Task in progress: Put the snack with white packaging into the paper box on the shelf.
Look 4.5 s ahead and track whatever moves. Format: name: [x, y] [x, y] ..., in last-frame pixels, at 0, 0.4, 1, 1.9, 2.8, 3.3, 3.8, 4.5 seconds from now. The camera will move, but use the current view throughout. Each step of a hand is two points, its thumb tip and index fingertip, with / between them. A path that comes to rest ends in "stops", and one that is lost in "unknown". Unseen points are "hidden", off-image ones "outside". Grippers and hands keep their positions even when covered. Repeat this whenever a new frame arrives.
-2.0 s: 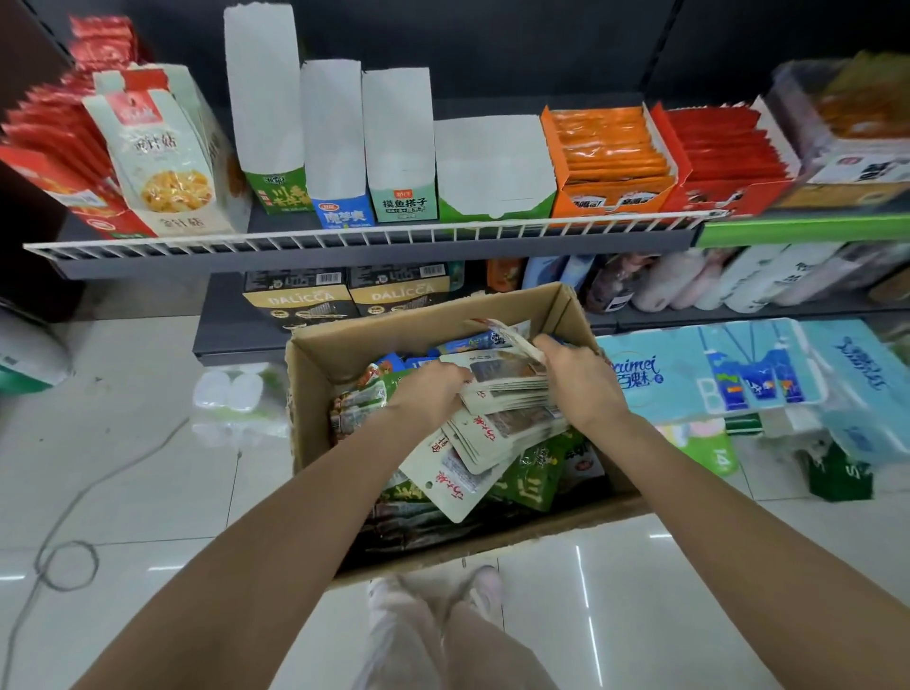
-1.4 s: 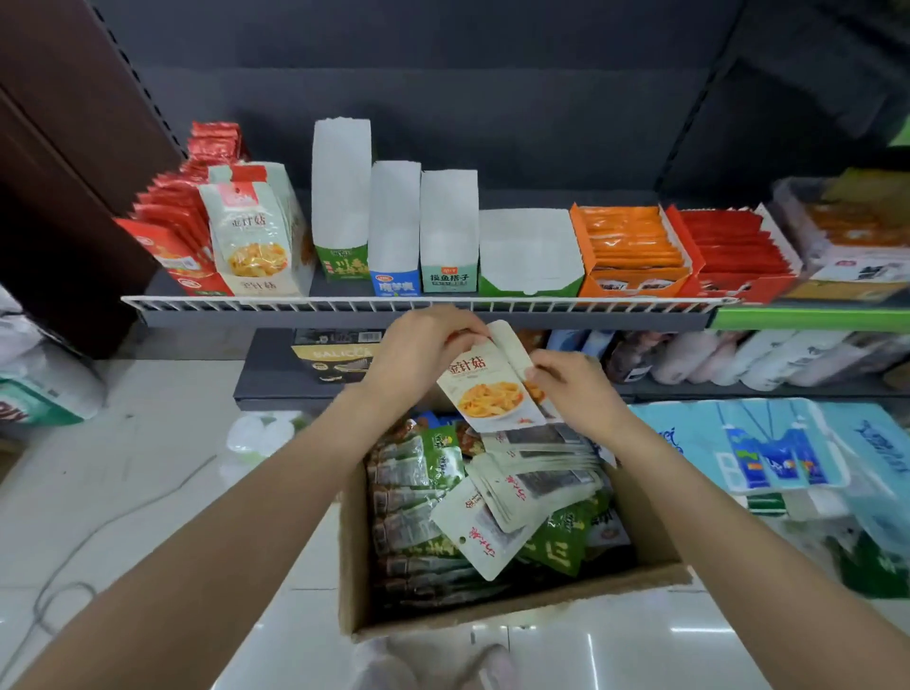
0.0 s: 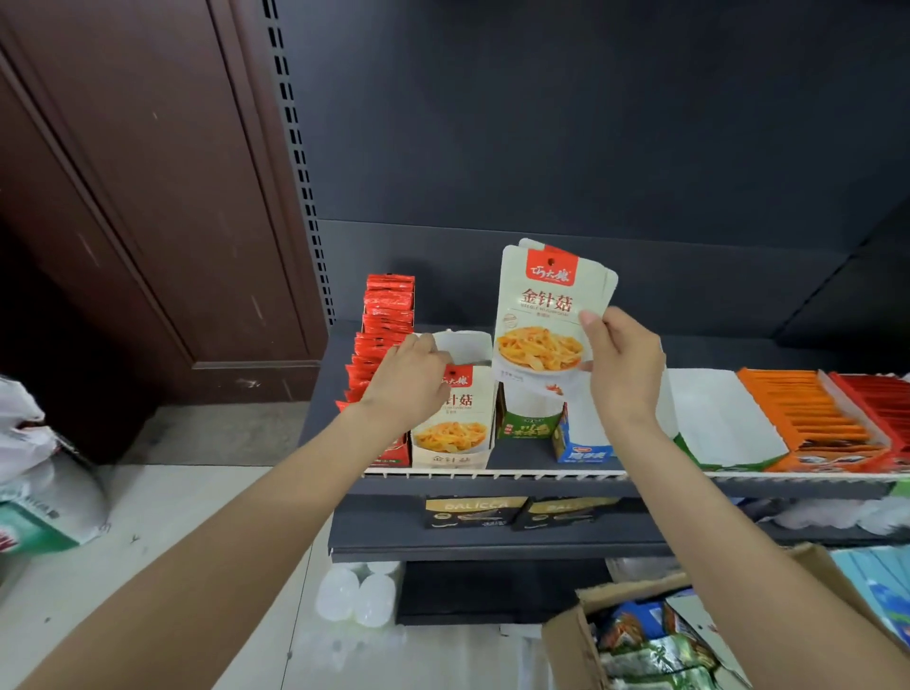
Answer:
white enoki snack packets: [549, 320] [509, 278] [485, 318] [455, 360] [453, 351] stops
white enoki snack packets: hidden hidden hidden hidden hidden [755, 640] [790, 630] [825, 605]
left hand: [448, 374]/[449, 350] [453, 401]/[458, 374] [443, 390]/[420, 339] [445, 386]/[427, 342] [671, 510]/[669, 495] [711, 663]/[680, 618] [740, 661]/[732, 639] [805, 514]/[808, 507]
right hand: [588, 313]/[579, 335] [545, 292]/[532, 300] [517, 321]/[509, 325] [479, 354]/[477, 345] [680, 517]/[662, 508] [755, 669]/[744, 607] [826, 627]/[813, 624] [817, 556]/[793, 540]

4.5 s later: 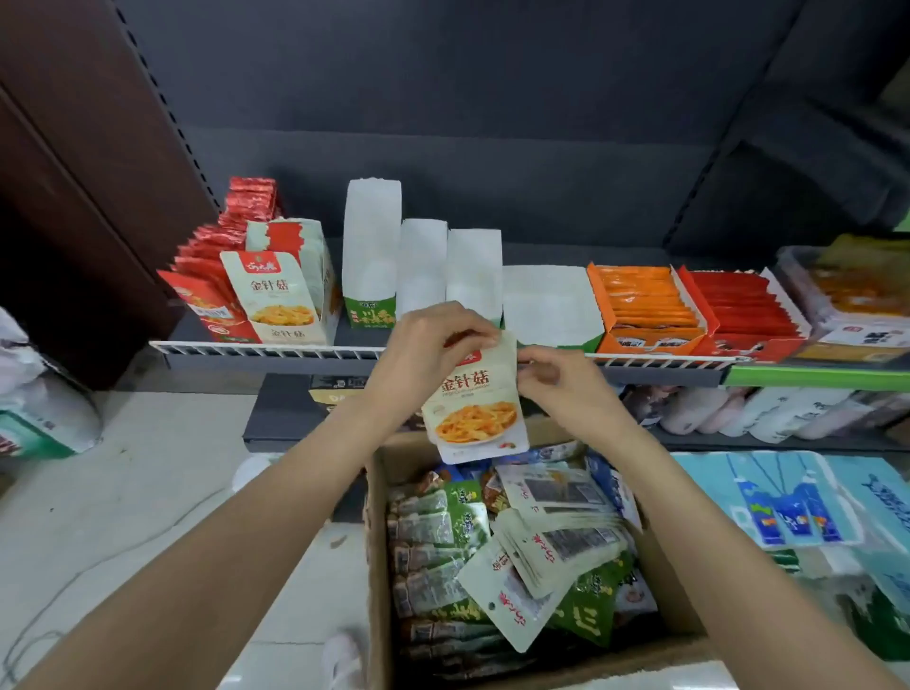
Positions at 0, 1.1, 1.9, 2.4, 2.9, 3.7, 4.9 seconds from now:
white enoki snack packets: [475, 400] [317, 172] [247, 200] [271, 218] [280, 241] stops
white enoki snack packets: hidden hidden hidden hidden hidden [536, 484] [547, 453]
left hand: [484, 335]/[494, 331] [272, 260]/[269, 218] [238, 270]/[258, 252] [238, 239]/[235, 190] [246, 223]/[261, 220] [505, 432]/[514, 427] [534, 411]/[537, 391]
right hand: [510, 377]/[491, 364] [339, 163]/[346, 176] [275, 182]/[271, 192] [302, 211]/[311, 220] [290, 226]/[291, 230] [555, 454]/[549, 450] [596, 441]/[581, 448]

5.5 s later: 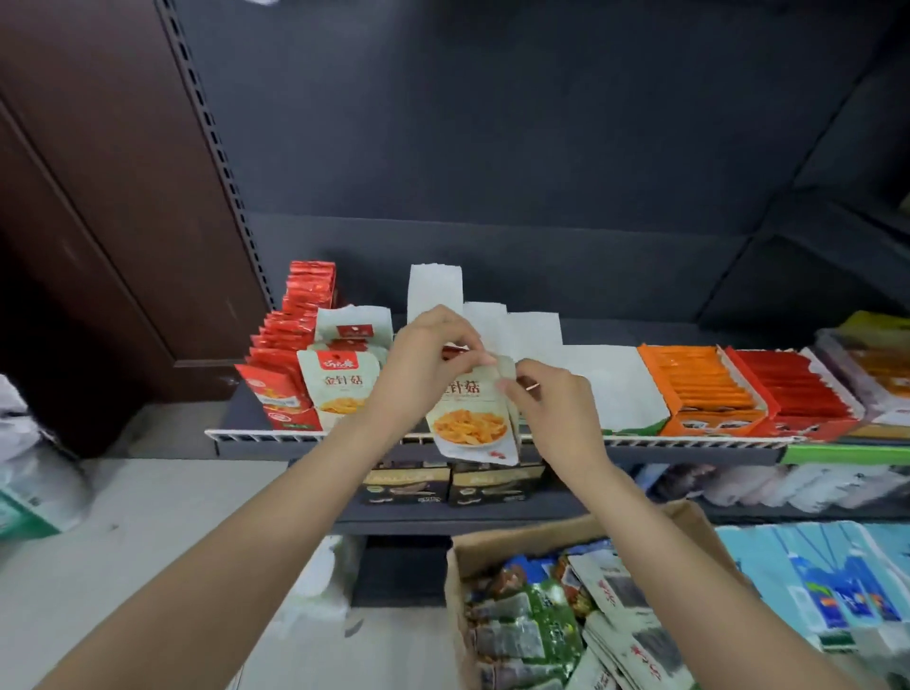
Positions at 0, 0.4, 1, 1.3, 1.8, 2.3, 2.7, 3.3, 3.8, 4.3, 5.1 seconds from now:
white enoki snack packets: [473, 408] [439, 328] [357, 297] [350, 293] [356, 331] [358, 338] [351, 322] stops
white enoki snack packets: hidden hidden hidden hidden hidden hidden hidden [620, 585] [649, 573] [654, 567] [560, 484]
left hand: [492, 356]/[483, 356] [378, 317]/[364, 296] [344, 363]/[358, 343] [341, 361]/[354, 340] [339, 358]/[350, 333] [343, 354]/[344, 329] [435, 382]/[438, 380] [603, 614]/[596, 571] [602, 630]/[616, 601] [595, 627]/[612, 627] [592, 422]/[586, 389]
right hand: [499, 375]/[506, 390] [475, 302]/[476, 321] [394, 290]/[387, 296] [388, 286]/[383, 289] [382, 324]/[381, 318] [368, 332]/[367, 329] [472, 397]/[458, 392] [633, 628]/[627, 575] [706, 586]/[697, 583] [706, 573]/[701, 577] [577, 455]/[567, 467]

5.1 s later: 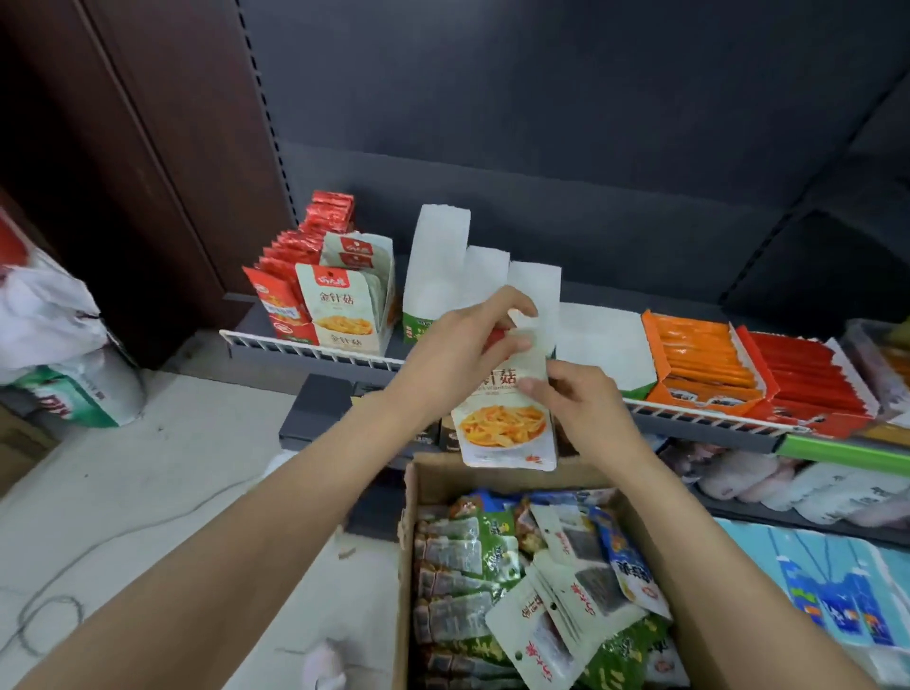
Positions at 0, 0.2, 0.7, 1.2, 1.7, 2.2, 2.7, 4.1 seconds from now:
white enoki snack packets: [503, 400] [459, 310] [385, 179] [360, 240] [350, 257] [352, 243] stops
white enoki snack packets: hidden hidden hidden hidden hidden hidden [571, 540] [594, 527]
left hand: [533, 337]/[533, 306] [418, 308]/[401, 218] [337, 286]/[354, 246] [325, 272]/[344, 248] [327, 268]/[340, 223] [402, 282]/[417, 273] [544, 514]/[555, 501] [579, 496]/[578, 499]
right hand: [522, 374]/[512, 385] [477, 286]/[474, 306] [394, 177]/[393, 188] [368, 238]/[370, 237] [361, 241]/[362, 241] [441, 293]/[431, 286] [591, 531]/[586, 526] [643, 510]/[642, 529]

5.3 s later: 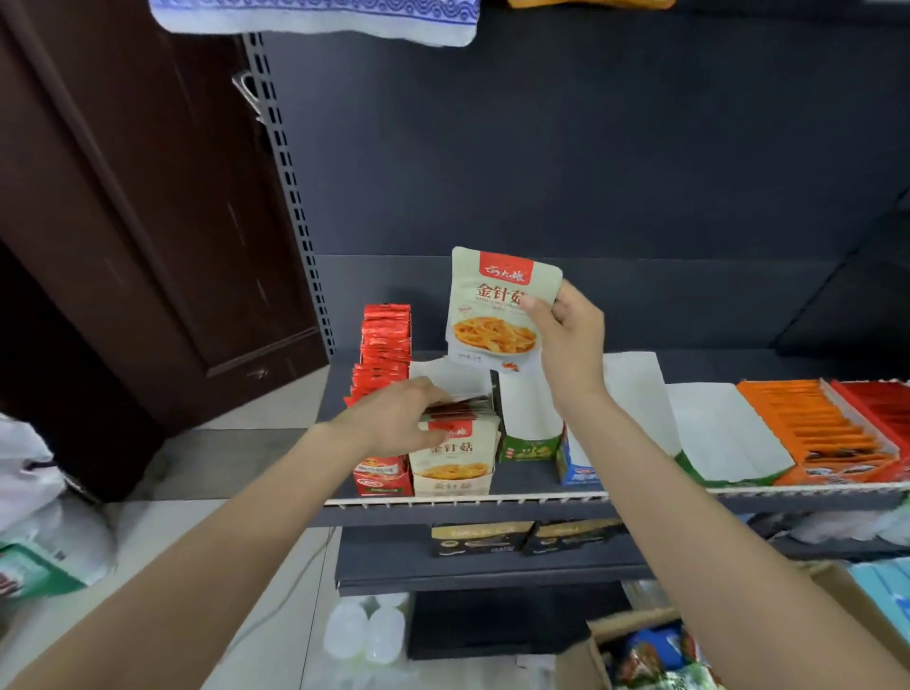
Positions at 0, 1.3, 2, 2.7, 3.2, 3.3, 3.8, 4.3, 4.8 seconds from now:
white enoki snack packets: [500, 310] [453, 385] [456, 378] [456, 378] [456, 378] [456, 378] [456, 378] hidden hidden
white enoki snack packets: hidden hidden hidden outside outside outside [811, 618] [567, 352] [483, 294]
left hand: [450, 434]/[454, 395] [444, 394]/[439, 361] [707, 560]/[709, 539] outside outside outside [814, 567]/[794, 553] [478, 449]/[445, 353] [451, 391]/[445, 391]
right hand: [526, 296]/[519, 280] [461, 372]/[453, 369] [732, 560]/[710, 544] outside outside outside [821, 609]/[824, 585] [581, 354]/[577, 342] [492, 300]/[493, 283]

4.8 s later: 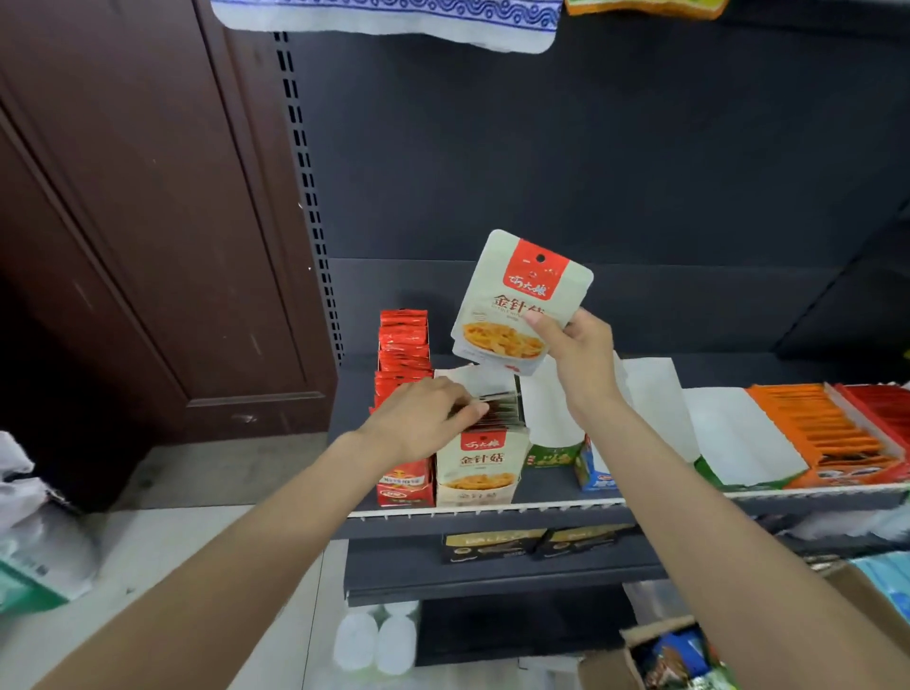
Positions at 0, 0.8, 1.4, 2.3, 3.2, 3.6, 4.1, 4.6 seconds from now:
white enoki snack packets: [519, 303] [473, 378] [484, 381] [497, 393] [497, 393] [497, 393] hidden hidden
white enoki snack packets: hidden hidden hidden outside outside [770, 539] [562, 325] [505, 330]
left hand: [486, 402]/[474, 400] [464, 435]/[478, 389] [470, 389]/[476, 371] outside [886, 654]/[883, 651] [718, 497]/[665, 438] [500, 450]/[475, 356] [477, 441]/[473, 391]
right hand: [530, 310]/[531, 293] [486, 359]/[478, 359] [519, 379]/[507, 365] outside outside [768, 517]/[760, 508] [581, 330]/[573, 312] [525, 336]/[522, 317]

